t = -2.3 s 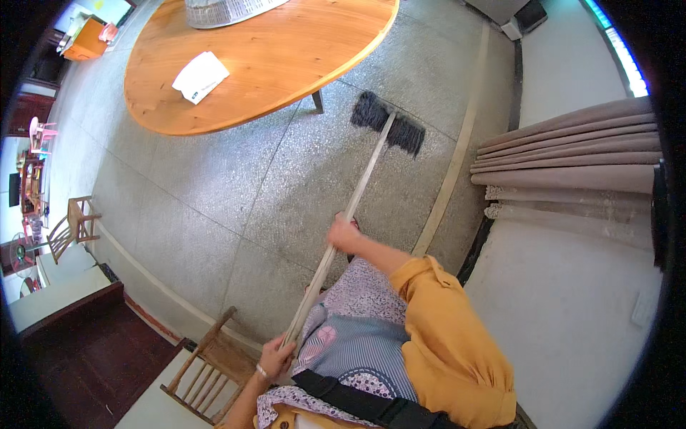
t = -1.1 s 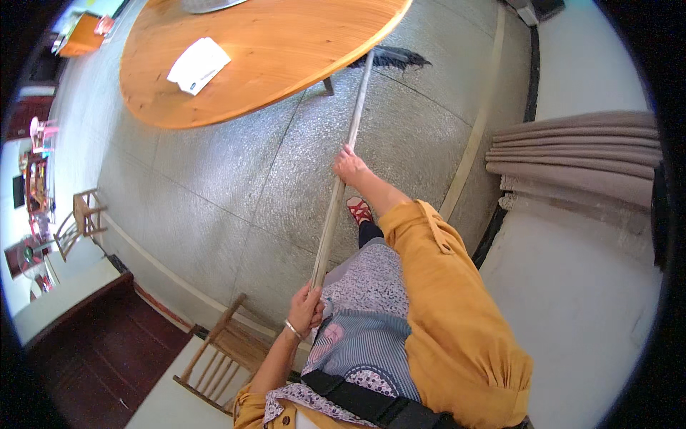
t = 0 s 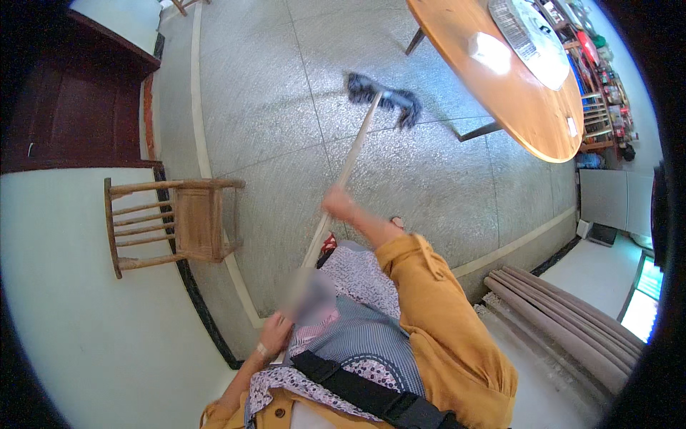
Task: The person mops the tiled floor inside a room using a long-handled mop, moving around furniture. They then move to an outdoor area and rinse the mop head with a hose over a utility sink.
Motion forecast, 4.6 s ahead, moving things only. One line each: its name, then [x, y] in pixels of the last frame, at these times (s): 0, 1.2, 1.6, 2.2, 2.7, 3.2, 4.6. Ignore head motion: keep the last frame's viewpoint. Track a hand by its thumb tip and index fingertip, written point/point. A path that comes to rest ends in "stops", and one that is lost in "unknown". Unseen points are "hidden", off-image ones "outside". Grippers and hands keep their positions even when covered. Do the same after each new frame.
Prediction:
long-handled mop with dark string head: [345, 174] [315, 117] [319, 58] [276, 48] outside outside outside
left hand: [295, 319]/[295, 317] [239, 302]/[240, 313] [245, 151]/[243, 171] [150, 126]/[148, 135] [215, 3]/[216, 13] outside outside
right hand: [332, 208]/[333, 208] [283, 212]/[284, 211] [309, 105]/[309, 104] [250, 102]/[252, 102] [292, 25]/[292, 26] [367, 1]/[367, 1] outside

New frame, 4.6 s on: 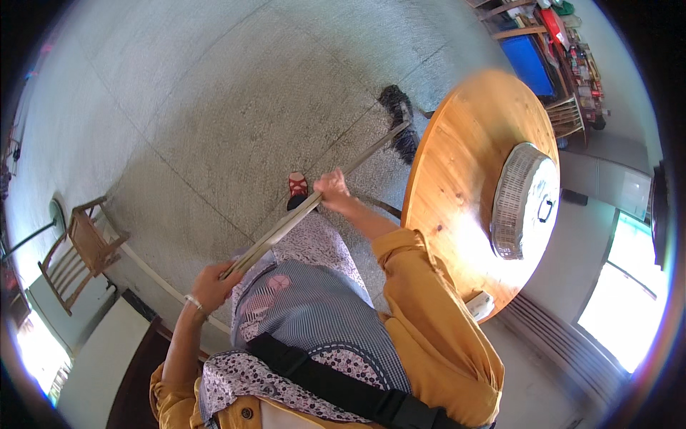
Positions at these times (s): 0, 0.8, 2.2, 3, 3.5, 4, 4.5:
long-handled mop with dark string head: [349, 168] [304, 99] [420, 25] [346, 15] outside outside [285, 24]
left hand: [240, 275]/[239, 269] [110, 197]/[116, 197] [333, 2]/[327, 10] [199, 34]/[195, 44] outside [269, 8]/[264, 25] [101, 122]/[102, 148]
right hand: [322, 197]/[322, 193] [242, 141]/[238, 142] [386, 46]/[385, 46] [298, 42]/[294, 40] [388, 8]/outside [330, 21]/[329, 19] [219, 70]/[221, 73]

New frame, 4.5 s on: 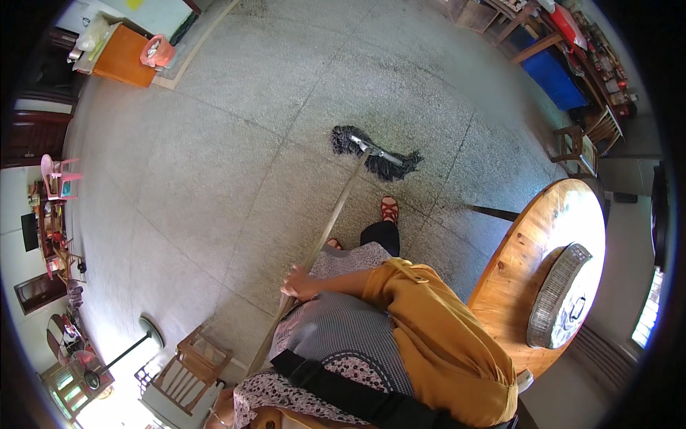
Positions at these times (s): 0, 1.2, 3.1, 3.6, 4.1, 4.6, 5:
long-handled mop with dark string head: [327, 231] [351, 72] [244, 60] [220, 26] [213, 17] outside outside
left hand: [240, 389]/[246, 397] [295, 163]/[293, 184] unknown
right hand: [288, 290]/[291, 290] [351, 114]/[347, 109] [222, 99]/[227, 101] [220, 57]/[220, 57] [204, 48]/[206, 48] [220, 8]/[222, 7] [215, 6]/[217, 5]

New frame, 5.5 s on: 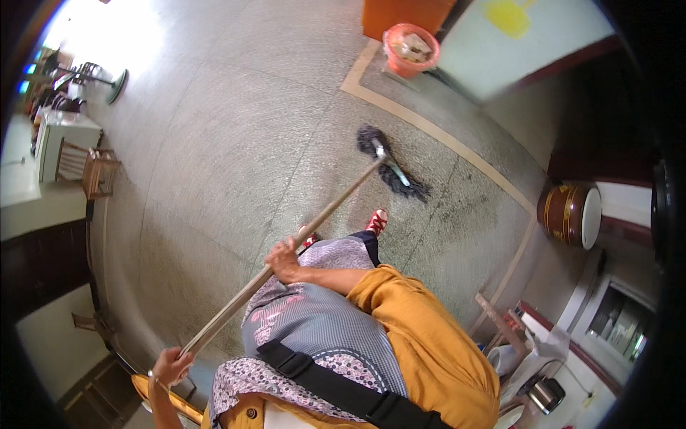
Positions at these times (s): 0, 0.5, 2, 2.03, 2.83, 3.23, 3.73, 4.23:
long-handled mop with dark string head: [314, 224] [270, 253] [304, 349] [304, 353] [310, 395] [265, 395] [286, 397] [302, 401]
left hand: [192, 355]/[190, 366] [257, 342]/[263, 352] [413, 393]/[412, 392] [413, 396]/[412, 394] [408, 419]/[411, 417] [334, 415]/[338, 413] [370, 424]/[375, 422] outside/[388, 426]
right hand: [269, 260]/[269, 263] [287, 230]/[286, 230] [341, 356]/[340, 355] [341, 359]/[341, 358] [347, 386]/[347, 386] [290, 379]/[289, 379] [319, 389]/[317, 388] [333, 391]/[332, 390]

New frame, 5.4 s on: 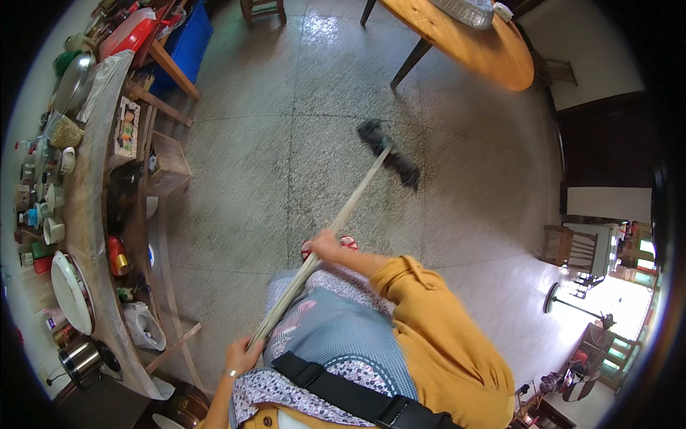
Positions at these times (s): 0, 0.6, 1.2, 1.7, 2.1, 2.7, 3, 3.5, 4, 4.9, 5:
long-handled mop with dark string head: [341, 218] [327, 179] [340, 106] [325, 138] [326, 82] [301, 192] [288, 254] [365, 192] [436, 200] [361, 252] [370, 248]
left hand: [261, 342]/[255, 340] [245, 349]/[243, 348] [293, 218]/[296, 234] [302, 260]/[312, 285] [333, 189]/[338, 209] [283, 356]/[286, 371] [211, 420]/outside [246, 288]/[240, 311] [423, 253]/[410, 254] [233, 351]/[218, 351] [245, 344]/[229, 342]
right hand: [315, 250]/[316, 250] [295, 242]/[298, 242] [320, 147]/[321, 147] [315, 208]/[314, 205] [320, 122]/[321, 122] [292, 248]/[294, 246] [274, 315]/[271, 312] [342, 222]/[341, 219] [430, 195]/[429, 194] [315, 280]/[314, 276] [326, 274]/[325, 269]

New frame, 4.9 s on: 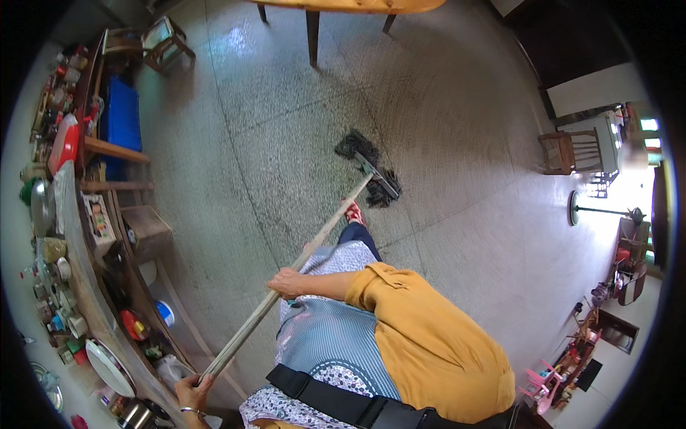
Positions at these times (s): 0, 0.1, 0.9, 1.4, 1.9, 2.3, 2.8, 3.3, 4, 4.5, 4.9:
long-handled mop with dark string head: [308, 252] [313, 246] [468, 192] [505, 217] [556, 202] [575, 230] [592, 237] [604, 254] [614, 263] [617, 261] [622, 249]
left hand: [210, 378]/[202, 380] [215, 370]/[206, 371] [270, 213]/[268, 210] [453, 72]/[453, 73] [582, 156]/[582, 156] [602, 204]/[603, 206] [613, 217]/[614, 218] [621, 236]/[622, 237] [627, 254]/[628, 255] [628, 253]/[629, 254] [632, 238]/[633, 238]
right hand: [279, 292]/[277, 289] [286, 283]/[284, 279] [427, 199]/[426, 196] [479, 193]/[477, 194] [529, 216]/[525, 221] [551, 234]/[547, 238] [574, 240]/[571, 242] [591, 257]/[588, 260] [601, 267]/[600, 269] [606, 262]/[605, 264] [611, 255]/[610, 257]

